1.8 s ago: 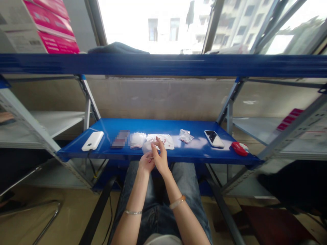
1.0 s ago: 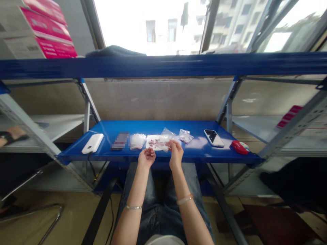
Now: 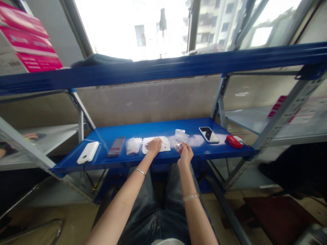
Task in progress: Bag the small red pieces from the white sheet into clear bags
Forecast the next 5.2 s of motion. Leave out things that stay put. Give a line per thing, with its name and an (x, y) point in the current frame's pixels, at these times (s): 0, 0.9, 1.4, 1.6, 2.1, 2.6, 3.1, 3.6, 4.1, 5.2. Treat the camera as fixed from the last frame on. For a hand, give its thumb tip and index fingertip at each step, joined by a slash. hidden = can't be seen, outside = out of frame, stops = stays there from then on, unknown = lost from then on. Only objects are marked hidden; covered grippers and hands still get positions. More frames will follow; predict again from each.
clear plastic zip bag: (179, 142) (178, 141) (177, 140) (171, 139) (156, 145) (155, 154) (159, 143) (158, 140) stops
left hand: (160, 140)/(159, 142) (160, 140)/(159, 142) (156, 137)/(158, 140) (160, 144)/(161, 146) (155, 146)/(155, 145) (150, 145)/(154, 146) (155, 149)/(155, 150) (153, 149)/(152, 148) (150, 148)/(150, 148) (156, 150)/(156, 150)
right hand: (182, 143)/(183, 143) (178, 144)/(182, 142) (176, 143)/(178, 141) (172, 143)/(173, 140) (158, 149)/(159, 150) (159, 146)/(158, 151) (165, 143)/(164, 145) (162, 149)/(163, 151) stops

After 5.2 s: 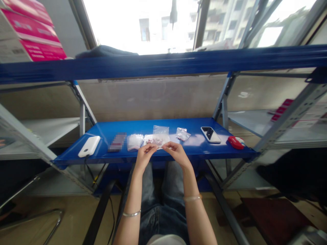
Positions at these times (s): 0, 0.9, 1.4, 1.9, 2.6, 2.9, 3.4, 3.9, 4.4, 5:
clear plastic zip bag: (160, 136) (160, 137) (159, 135) (158, 134) (143, 135) (135, 135) (135, 140) (134, 140) (134, 140) hidden
clear plastic zip bag: (182, 135) (182, 135) (182, 135) (182, 135) (182, 135) (182, 135) (182, 135) (183, 135) (179, 138) (159, 143)
left hand: (158, 147)/(158, 147) (159, 147)/(158, 147) (157, 144)/(157, 145) (155, 143)/(157, 147) (139, 142)/(137, 141) (130, 140)/(130, 139) (128, 143)/(129, 143) (123, 146)/(124, 144) (130, 148)/(128, 145) (153, 143)/(151, 143)
right hand: (164, 147)/(163, 148) (161, 147)/(160, 149) (160, 146)/(159, 146) (161, 145)/(160, 146) (147, 143)/(145, 146) (139, 141)/(140, 142) (159, 136)/(159, 134) (183, 139)/(182, 138) (185, 139)/(184, 139) (165, 140)/(163, 143)

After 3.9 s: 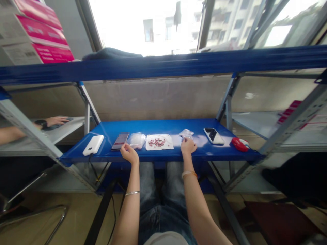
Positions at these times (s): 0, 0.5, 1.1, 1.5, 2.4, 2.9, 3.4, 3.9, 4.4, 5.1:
clear plastic zip bag: (185, 136) (182, 139) (161, 144) (164, 148) (167, 153) (165, 153) (161, 151) (159, 152) (153, 148) (152, 147)
left hand: (126, 145)/(127, 143) (133, 148)/(131, 144) (155, 143)/(154, 143) (161, 146)/(162, 142) (165, 148)/(164, 153) (162, 147)/(163, 152) (156, 147)/(158, 151) (159, 152)/(163, 147) (153, 151)/(154, 142) (148, 149)/(154, 146)
right hand: (185, 140)/(185, 138) (187, 140)/(186, 140) (167, 141)/(165, 144) (166, 141)/(164, 149) (164, 146)/(164, 152) (162, 144)/(164, 152) (161, 149)/(163, 153) (161, 149)/(164, 155) (159, 147)/(159, 155) (154, 143)/(144, 150)

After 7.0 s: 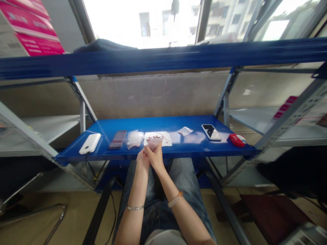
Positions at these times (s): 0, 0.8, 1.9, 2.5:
clear plastic zip bag: (154, 143) (175, 138) (177, 139) (174, 136)
bunch of small red pieces: (146, 154) hidden (157, 133) (156, 136)
left hand: (148, 145)/(151, 139) (158, 119)/(153, 123) (158, 121)/(160, 130) (164, 141)/(165, 141)
right hand: (145, 147)/(151, 139) (172, 138)/(179, 136) (173, 138)/(178, 137) (168, 137)/(173, 136)

